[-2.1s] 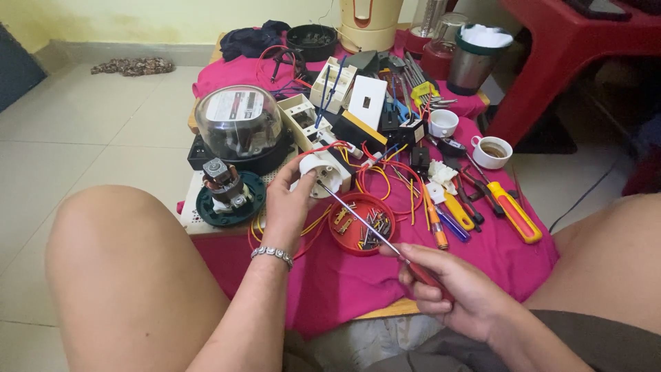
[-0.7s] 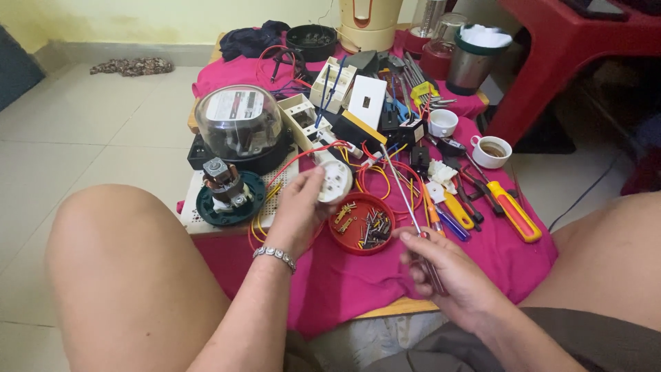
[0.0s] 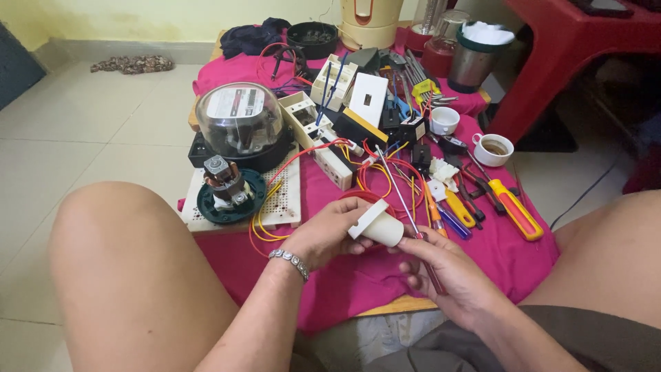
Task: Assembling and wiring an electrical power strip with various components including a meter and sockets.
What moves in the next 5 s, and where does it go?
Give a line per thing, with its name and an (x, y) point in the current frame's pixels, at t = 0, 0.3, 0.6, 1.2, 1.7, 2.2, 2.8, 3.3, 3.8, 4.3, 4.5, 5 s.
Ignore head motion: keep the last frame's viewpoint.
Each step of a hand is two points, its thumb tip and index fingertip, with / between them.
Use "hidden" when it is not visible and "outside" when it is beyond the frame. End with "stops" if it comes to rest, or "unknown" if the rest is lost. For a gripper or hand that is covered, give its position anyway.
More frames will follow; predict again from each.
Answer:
white plastic bulb holder: (377, 225) (382, 235) (384, 231) (400, 224) (399, 223) (400, 218) stops
long screwdriver with red handle: (411, 222) (411, 225) (417, 220) (436, 210) stops
left hand: (369, 212)/(377, 215) (373, 227)/(385, 224) (371, 230)/(381, 224) (383, 216)/(386, 223) (385, 218)/(389, 221) (388, 213)/(393, 219) (387, 212)/(392, 213) (388, 212)/(394, 211) (389, 209)/(396, 215) (389, 209)/(394, 213) (389, 210)/(393, 215) (390, 215)/(394, 212)
right hand: (406, 241)/(397, 235) (403, 241)/(395, 241) (410, 241)/(401, 235) (423, 231)/(418, 228) (422, 230)/(419, 227) (422, 229)/(419, 225) (421, 230)/(419, 224) stops

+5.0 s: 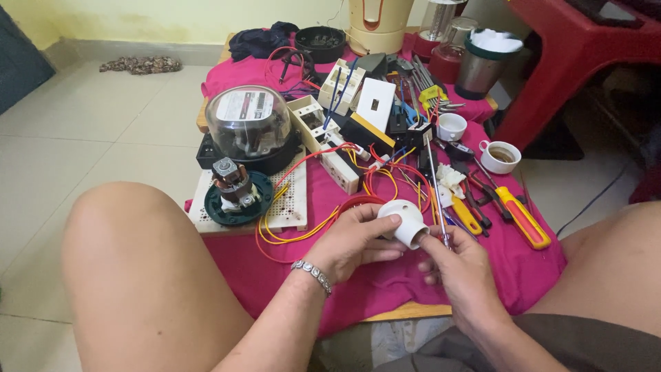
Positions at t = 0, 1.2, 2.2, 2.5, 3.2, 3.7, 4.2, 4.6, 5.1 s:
white plastic bulb holder: (404, 223) (399, 221) (314, 172) (314, 174) (325, 183) (333, 187) stops
long screwdriver with red handle: (440, 213) (435, 213) (400, 232) (392, 239) (408, 243) (410, 244) stops
left hand: (395, 220)/(399, 218) (394, 215)/(397, 214) (297, 169)/(310, 169) (298, 169)/(312, 172) (309, 174)/(319, 180) (314, 174)/(324, 182) (316, 175)/(326, 186) (321, 178)/(330, 183) (322, 178)/(326, 181)
right hand: (422, 240)/(421, 233) (420, 239)/(418, 233) (400, 253)/(393, 229) (395, 258)/(386, 234) (411, 260)/(401, 238) (413, 261)/(404, 242) (416, 261)/(406, 241) (420, 257)/(404, 242) (426, 250)/(402, 244)

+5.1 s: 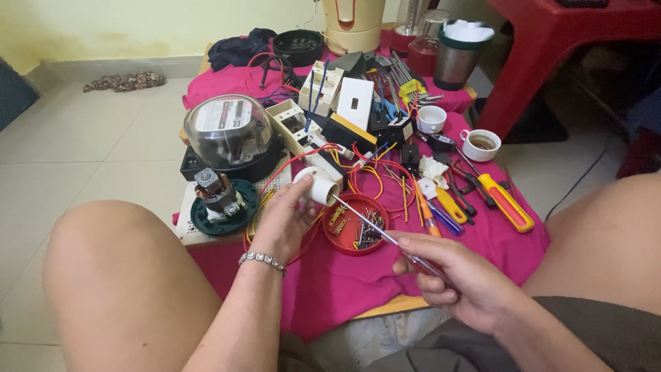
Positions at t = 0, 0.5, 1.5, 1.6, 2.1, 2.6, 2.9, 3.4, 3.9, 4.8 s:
white plastic bulb holder: (318, 187) (317, 192) (324, 200) (325, 199) (322, 196) (329, 197) (327, 196) (330, 196) stops
long screwdriver with red handle: (395, 243) (392, 249) (399, 254) (401, 253) (402, 246) (407, 248) (399, 234) stops
left hand: (304, 180)/(309, 182) (309, 179)/(311, 185) (317, 189)/(317, 196) (316, 188)/(317, 196) (315, 183)/(315, 194) (323, 185)/(325, 194) (325, 185)/(319, 195) (326, 189)/(322, 194) stops
right hand: (409, 243)/(387, 239) (412, 244)/(405, 270) (406, 262)/(393, 252) (403, 268)/(389, 248) (404, 262)/(400, 248) (413, 259)/(407, 260) (405, 236)/(402, 253) (401, 233)/(396, 246) (402, 243)/(397, 239) (399, 241)/(394, 236)

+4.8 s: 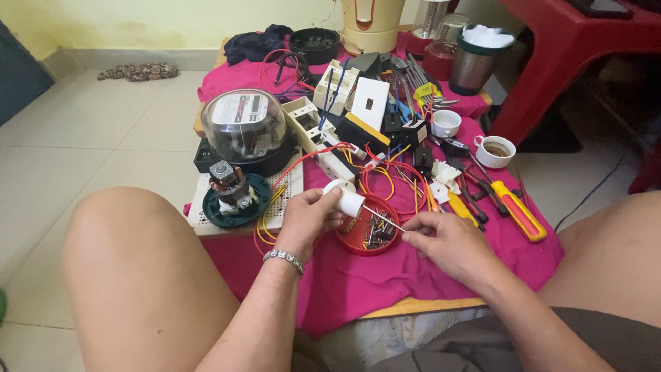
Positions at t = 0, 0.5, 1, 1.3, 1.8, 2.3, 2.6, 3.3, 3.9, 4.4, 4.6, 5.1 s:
white plastic bulb holder: (346, 199) (348, 199) (341, 195) (343, 197) (344, 190) (382, 209) (382, 211) (382, 213) (413, 197) (409, 204) stops
long screwdriver with red handle: (411, 236) (411, 233) (409, 235) (412, 235) (423, 230) (429, 230) (432, 229) (431, 225) (452, 212) (448, 211) (448, 203) (430, 225)
small brass terminal: hidden hidden hidden hidden hidden hidden hidden hidden (353, 211) (356, 209) (356, 209) (393, 212)
left hand: (337, 191)/(335, 197) (340, 190)/(337, 196) (334, 188)/(332, 193) (338, 190)/(333, 192) (328, 182)/(334, 191) (376, 200)/(372, 207) (357, 192)/(365, 204) (362, 206)/(363, 204) (345, 217)/(347, 214) (347, 218)/(348, 218) (348, 217)/(346, 215) (388, 214)/(392, 210)
right hand: (411, 243)/(406, 238) (411, 239)/(402, 231) (411, 243)/(404, 235) (415, 244)/(407, 236) (412, 223)/(409, 221) (396, 217)/(402, 216) (400, 214)/(403, 212) (402, 218)/(402, 214) (418, 216)/(434, 202) (410, 222)/(436, 208) (414, 209)/(425, 200) (398, 215)/(395, 219)

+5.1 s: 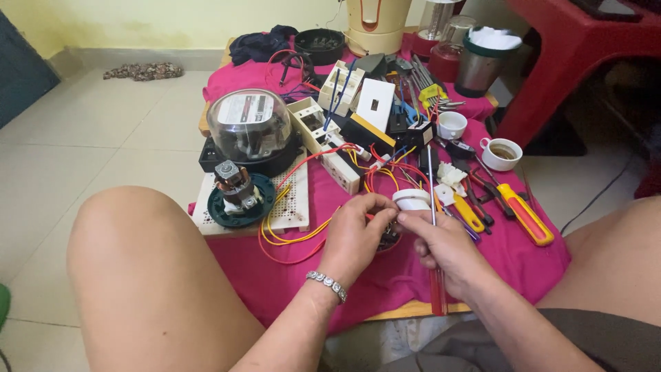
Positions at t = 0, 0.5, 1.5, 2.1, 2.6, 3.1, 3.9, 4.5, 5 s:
long screwdriver with red handle: (435, 226) (433, 226) (431, 226) (432, 217) (429, 216) (428, 214) (426, 218) (424, 222) (424, 225)
left hand: (393, 215)/(397, 211) (392, 215)/(398, 212) (393, 219)/(395, 214) (378, 206)/(383, 204) (385, 209)/(387, 211) (387, 209)/(388, 212) (389, 213)/(390, 212) stops

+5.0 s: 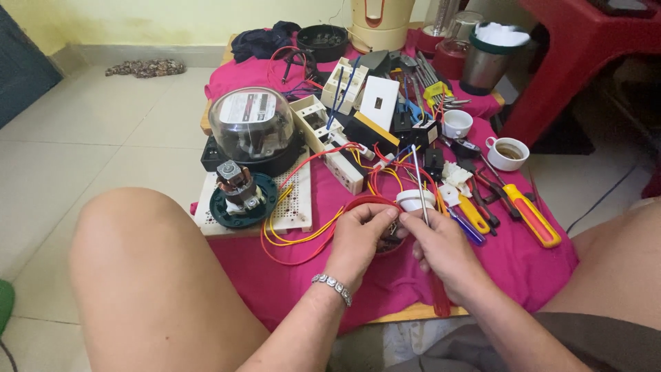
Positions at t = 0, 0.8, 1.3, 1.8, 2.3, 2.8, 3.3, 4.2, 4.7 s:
small brass terminal: (399, 215) (398, 213) (396, 215) (396, 213) (396, 214) (395, 214) (398, 213) (371, 217) (358, 219)
left hand: (394, 214)/(395, 213) (394, 212)/(396, 211) (394, 212)/(395, 211) (392, 211)/(395, 212) (393, 212)/(394, 211) (394, 211)/(395, 211) (396, 214)/(395, 211) (358, 197)/(359, 197) (355, 226)/(352, 225)

